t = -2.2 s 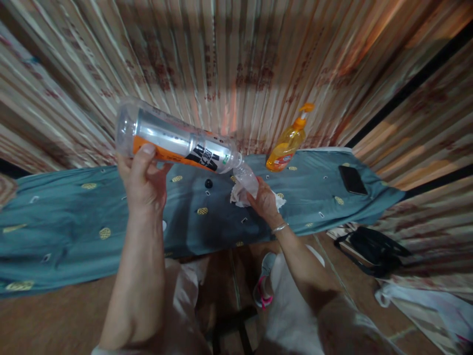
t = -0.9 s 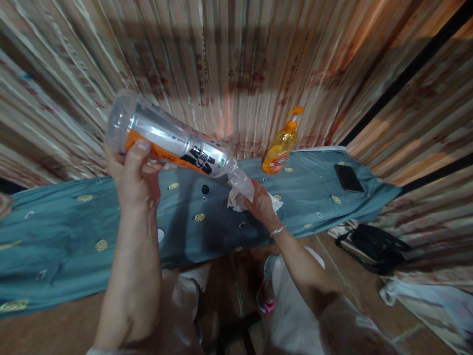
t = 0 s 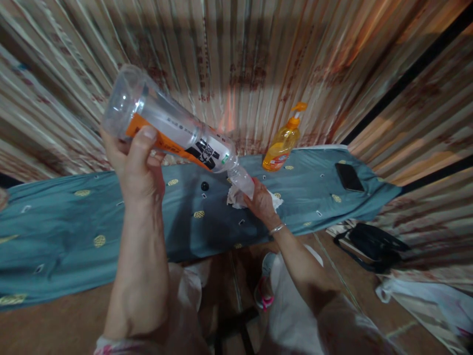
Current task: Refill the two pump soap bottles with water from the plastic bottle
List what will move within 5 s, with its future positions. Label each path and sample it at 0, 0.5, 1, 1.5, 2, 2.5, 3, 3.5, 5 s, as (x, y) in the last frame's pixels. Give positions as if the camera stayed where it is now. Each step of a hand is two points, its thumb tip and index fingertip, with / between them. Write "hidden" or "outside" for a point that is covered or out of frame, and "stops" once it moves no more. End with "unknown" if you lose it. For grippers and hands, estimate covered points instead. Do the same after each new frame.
large clear bottle with orange label: (171, 129) (173, 125) (173, 126) (173, 125) (174, 125) (176, 142) (188, 169) (213, 181) (176, 181)
small clear bottle with pink label: (242, 181) (243, 181) (243, 181) (244, 181) (244, 181) (245, 179) (246, 176) (254, 172) (253, 175)

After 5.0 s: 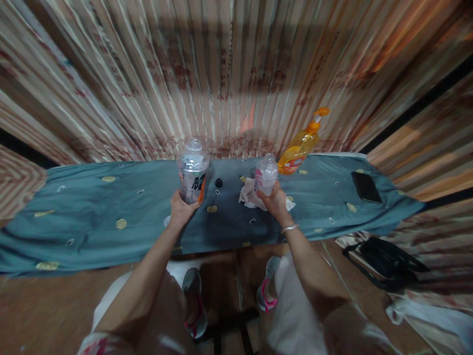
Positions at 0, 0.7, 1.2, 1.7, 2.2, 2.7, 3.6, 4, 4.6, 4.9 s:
large clear bottle with orange label: (193, 175) (183, 180) stops
small clear bottle with pink label: (267, 176) (266, 175) (264, 177) (257, 177) (247, 178) (243, 181) (257, 190) (256, 190) (249, 192) (252, 190)
crumpled white tissue: (251, 195) (251, 195) (251, 195) (251, 195) (264, 197) (263, 190) (275, 197) (275, 192) (267, 201) (266, 187)
left hand: (200, 202)/(187, 194) (192, 207)/(173, 198) (252, 205)/(243, 186) (270, 195)/(255, 177) (257, 183)/(246, 181) (254, 190)/(242, 181) (250, 200)/(243, 186) (260, 208)/(250, 187) unknown
right hand: (258, 191)/(268, 183) (259, 191)/(267, 183) (257, 191)/(264, 180) (261, 189)/(260, 180) (265, 199)/(272, 184) (274, 191)/(271, 188) (274, 176)/(269, 180) (270, 175)/(263, 175) (261, 184)/(255, 189) (264, 177)/(256, 175)

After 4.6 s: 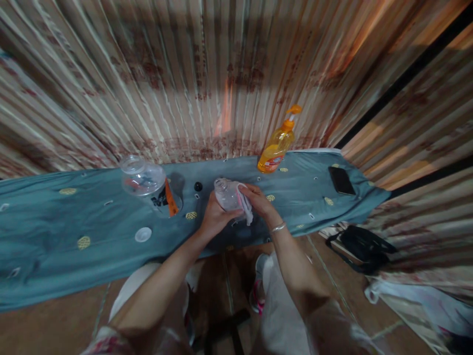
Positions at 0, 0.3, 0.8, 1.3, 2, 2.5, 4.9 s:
small clear bottle with pink label: (228, 196) (231, 194) (227, 193) (237, 196) (225, 193) (217, 190) hidden
crumpled white tissue: (245, 204) (242, 191) (243, 208) (248, 192) (239, 216) (253, 195) (212, 222)
black bottle cap: (198, 186) (198, 186) (198, 186) (198, 186) (198, 186) (198, 186) (210, 182)
right hand: (239, 187)/(235, 192) (240, 180)/(234, 178) (241, 187)/(238, 197) (248, 175)/(241, 177) (236, 184)/(232, 194) (254, 183)/(252, 183) (210, 191)/(208, 178)

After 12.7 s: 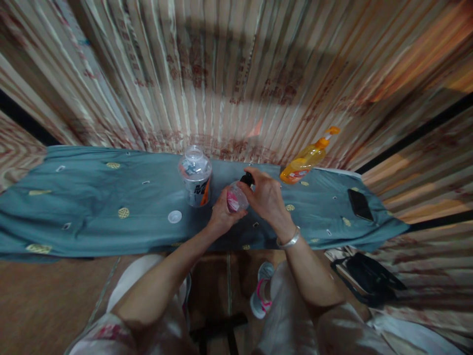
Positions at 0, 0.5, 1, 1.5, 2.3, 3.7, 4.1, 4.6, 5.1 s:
small clear bottle with pink label: (237, 196) (235, 198) (248, 202) (276, 191) (305, 181) stops
black bottle cap: (248, 179) (244, 183) (260, 180) (297, 171) (325, 167) stops
white bottle cap: (174, 216) (174, 216) (174, 216) (174, 216) (174, 216) (174, 216) (179, 216) (206, 209) (221, 183)
left hand: (246, 212)/(234, 188) (240, 214)/(233, 188) (243, 214)/(238, 186) (273, 208)/(268, 191) (304, 200)/(298, 178) (188, 212)/(188, 205) (185, 217)/(186, 212) (211, 214)/(205, 196) (209, 188)/(183, 168)
right hand: (240, 182)/(243, 169) (232, 195)/(243, 173) (249, 200)/(254, 170) (279, 188)/(282, 176) (310, 171)/(317, 169) (280, 187)/(283, 176) (210, 216)/(210, 215) (210, 204)/(204, 205) (224, 182)/(220, 176)

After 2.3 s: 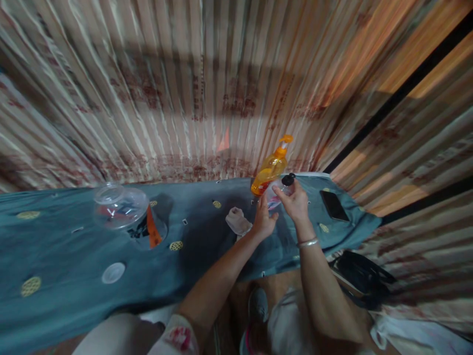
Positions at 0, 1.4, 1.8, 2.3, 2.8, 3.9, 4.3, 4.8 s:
large clear bottle with orange label: (132, 217) (132, 217) (132, 217) (132, 217) (143, 215) (167, 220) (170, 223) (178, 214)
white bottle cap: (113, 273) (113, 273) (121, 272) (138, 268) (151, 231) (184, 211) (186, 216) (198, 196)
left hand: (278, 215)/(268, 191) (130, 267)/(132, 255) (131, 272)/(133, 263) (150, 272)/(139, 247) (160, 227)/(125, 206) (173, 233)/(162, 207) (174, 234)/(166, 208) (178, 235)/(156, 205)
right hand: (274, 185)/(284, 180) (241, 213)/(246, 197) (160, 266)/(163, 262) (141, 261)/(142, 259) (153, 229)/(160, 217) (179, 217)/(198, 209) (185, 223)/(189, 211) (215, 212)/(223, 200)

